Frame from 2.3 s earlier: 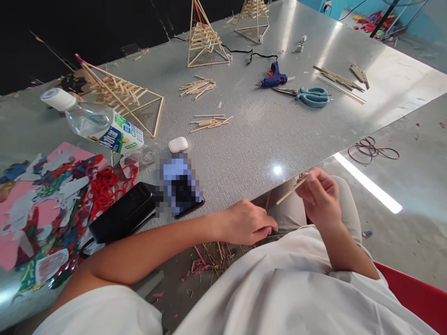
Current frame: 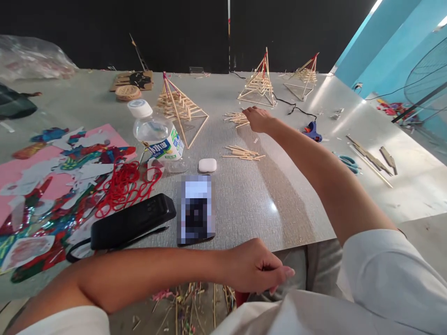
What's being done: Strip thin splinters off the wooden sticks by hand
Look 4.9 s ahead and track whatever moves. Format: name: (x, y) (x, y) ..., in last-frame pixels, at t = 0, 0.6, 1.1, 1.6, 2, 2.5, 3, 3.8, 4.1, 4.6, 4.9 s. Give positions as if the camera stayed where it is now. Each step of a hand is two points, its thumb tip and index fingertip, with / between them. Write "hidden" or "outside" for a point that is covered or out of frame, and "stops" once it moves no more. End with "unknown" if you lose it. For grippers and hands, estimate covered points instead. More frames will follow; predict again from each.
short wooden stick: hidden hidden (335, 211) (351, 295) (308, 284) (304, 285) (300, 256) (289, 237) (292, 242) (296, 252) (303, 268)
right hand: (247, 125)/(244, 116) (231, 116)/(237, 113) (343, 224)/(333, 220) (371, 312)/(339, 301) (319, 300)/(312, 305) (318, 289)/(312, 298) (311, 261)/(299, 254) (297, 240)/(288, 239) (297, 247)/(289, 249) (309, 258)/(300, 270) (315, 269)/(316, 288)

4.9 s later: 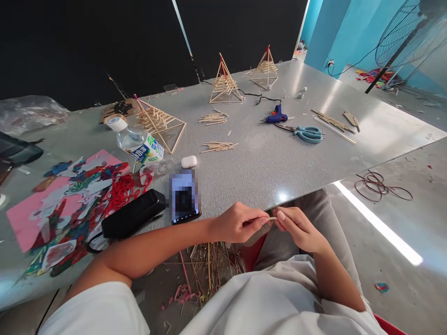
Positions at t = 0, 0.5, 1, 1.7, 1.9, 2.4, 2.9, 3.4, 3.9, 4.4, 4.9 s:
short wooden stick: (272, 218) (269, 215) (269, 218) (254, 209) (260, 208) (261, 209) (264, 206) (265, 209) (266, 210) (267, 209) (276, 206)
left hand: (265, 221)/(267, 227) (264, 219)/(270, 224) (263, 221)/(266, 223) (265, 212)/(264, 211) (267, 211)/(269, 209) (271, 217)/(266, 216) (270, 208)/(268, 213) (268, 209)/(268, 216) (267, 212)/(269, 217) (267, 211)/(267, 216) (267, 209)/(266, 220)
right hand: (277, 214)/(286, 231) (275, 214)/(279, 232) (276, 213)/(277, 231) (255, 239)/(250, 232) (257, 231)/(270, 238) (277, 212)/(287, 229) (277, 211)/(274, 220) (270, 213)/(276, 225) (269, 213)/(272, 226) (268, 211)/(275, 225) (274, 210)/(269, 210)

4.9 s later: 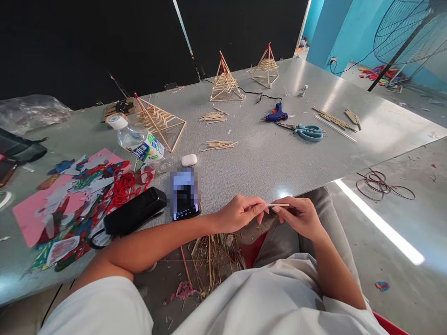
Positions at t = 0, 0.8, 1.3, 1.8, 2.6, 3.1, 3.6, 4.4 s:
short wooden stick: (275, 205) (259, 196) (265, 202) (266, 204) (262, 211) (259, 208) (259, 207) (260, 203)
left hand: (266, 207)/(265, 219) (261, 199)/(258, 212) (261, 204)/(249, 216) (263, 208)/(252, 217) (266, 214)/(267, 216) (266, 209)/(267, 213) (265, 209)/(266, 212) (263, 206)/(264, 208)
right hand: (273, 208)/(268, 208) (258, 232)/(262, 240) (273, 207)/(269, 206) (273, 206)/(271, 205) (272, 210)/(272, 214) (272, 207)/(265, 205) (273, 205)/(267, 206) (242, 240)/(258, 243)

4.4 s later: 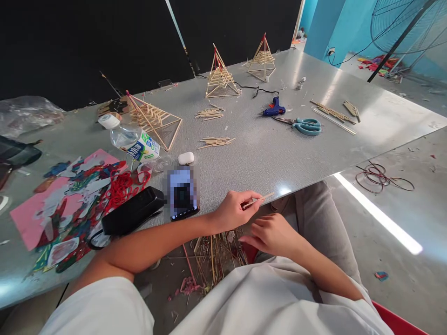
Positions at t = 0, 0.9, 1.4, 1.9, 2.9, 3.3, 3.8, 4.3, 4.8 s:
short wooden stick: (258, 199) (260, 204) stops
left hand: (261, 202)/(262, 204) (262, 207)/(263, 211) (261, 208)/(261, 212) (262, 208)/(261, 213) (263, 209)/(265, 209) (263, 209)/(264, 210) (265, 212)/(260, 219) (264, 211)/(264, 213) (264, 211)/(265, 213)
right hand: (242, 236)/(258, 239) (274, 209)/(266, 214) (270, 210)/(266, 214) (272, 209)/(266, 217) (271, 207)/(264, 206) (277, 210)/(262, 207) (273, 207)/(268, 208) (273, 223)/(278, 224) (275, 211)/(270, 210)

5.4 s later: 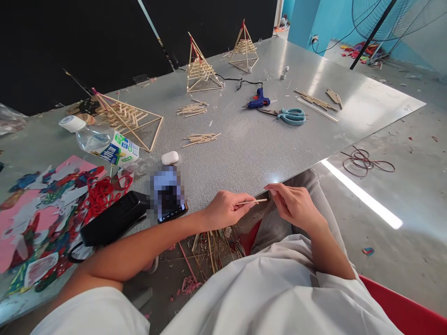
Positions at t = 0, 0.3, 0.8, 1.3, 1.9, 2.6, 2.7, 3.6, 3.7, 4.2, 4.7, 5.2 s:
short wooden stick: (252, 201) (248, 199) (245, 188) (253, 191) (252, 193) (249, 195) (249, 195) (248, 197) (251, 195) (253, 200) stops
left hand: (254, 204)/(257, 205) (255, 202)/(254, 204) (249, 191)/(247, 202) (254, 199)/(242, 211) (252, 200)/(243, 210) (252, 196)/(246, 214) (253, 196)/(246, 212) (252, 198)/(243, 212) (252, 200)/(242, 212) (253, 206)/(237, 215) stops
right hand: (272, 193)/(265, 191) (261, 202)/(259, 204) (250, 202)/(256, 211) (255, 195)/(249, 196) (255, 194)/(250, 196) (254, 189)/(247, 196) (252, 192)/(248, 194) (255, 213)/(260, 215) (259, 202)/(255, 198) (262, 196)/(256, 197) (260, 197)/(256, 201) (258, 195)/(260, 204)

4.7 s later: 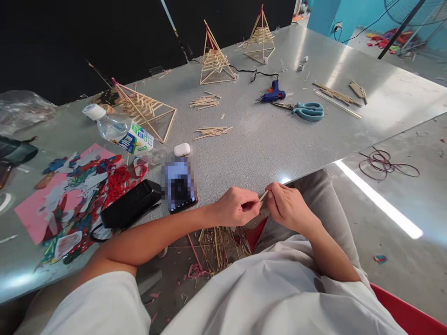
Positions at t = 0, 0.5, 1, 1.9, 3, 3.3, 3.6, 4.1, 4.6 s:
left hand: (260, 204)/(244, 211) (261, 205)/(246, 213) (261, 203)/(244, 216) (258, 200)/(243, 209) (259, 199)/(243, 208) (253, 191)/(242, 207) (251, 184)/(237, 201) (254, 190)/(241, 207) (254, 196)/(246, 208)
right hand: (270, 194)/(266, 198) (269, 192)/(271, 202) (269, 198)/(274, 208) (268, 190)/(271, 202) (268, 191)/(263, 195) (276, 184)/(265, 190) (272, 194)/(262, 202) (273, 200)/(264, 209) (271, 200)/(264, 209)

